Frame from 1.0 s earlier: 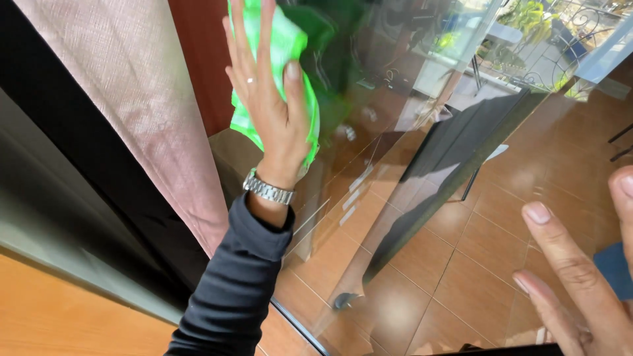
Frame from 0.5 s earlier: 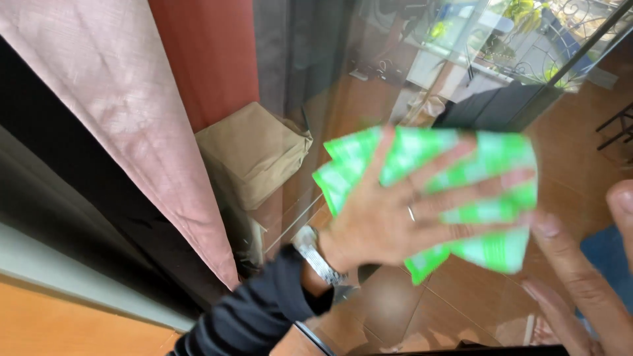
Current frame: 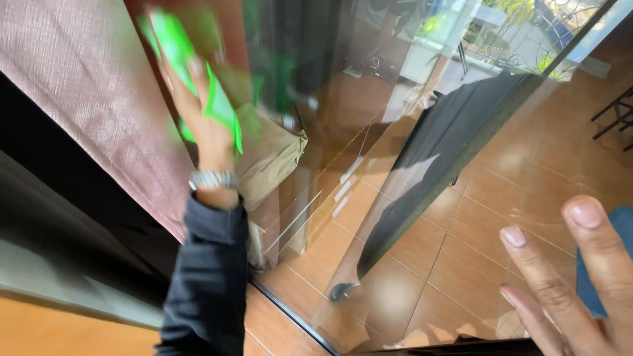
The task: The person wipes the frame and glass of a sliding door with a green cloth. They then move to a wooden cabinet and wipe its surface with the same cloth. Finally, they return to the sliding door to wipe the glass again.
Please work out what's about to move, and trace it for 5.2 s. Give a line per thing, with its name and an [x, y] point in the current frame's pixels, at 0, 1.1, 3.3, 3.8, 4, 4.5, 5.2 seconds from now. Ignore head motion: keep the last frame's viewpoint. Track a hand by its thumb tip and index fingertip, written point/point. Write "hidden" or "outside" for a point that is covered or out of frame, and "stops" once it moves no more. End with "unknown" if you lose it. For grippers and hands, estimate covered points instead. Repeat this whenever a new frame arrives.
green checkered cloth: [196, 84] [458, 280] [465, 280] [383, 236] [403, 248] [359, 238] [341, 230]
left hand: [191, 59]/[154, 27] [495, 325]/[517, 306] [489, 319]/[527, 294] [309, 183]/[311, 144] [308, 185]/[305, 145] [312, 182]/[313, 143] [316, 185]/[315, 157]
right hand: [549, 279]/[520, 232] [532, 337]/[531, 294] outside/[456, 336] [336, 229]/[364, 217] [372, 251]/[380, 230] [344, 248]/[343, 226] [323, 244]/[327, 222]

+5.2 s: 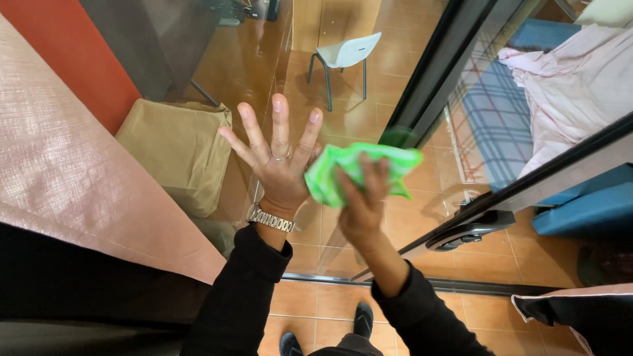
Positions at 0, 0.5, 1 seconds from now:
green checkered cloth: [361, 171] [432, 184] [405, 162]
left hand: [327, 139]/[318, 111] [318, 146]/[321, 112] [313, 141]/[319, 107]
right hand: [351, 192]/[345, 171] [396, 195]/[412, 182] [384, 185]/[382, 169]

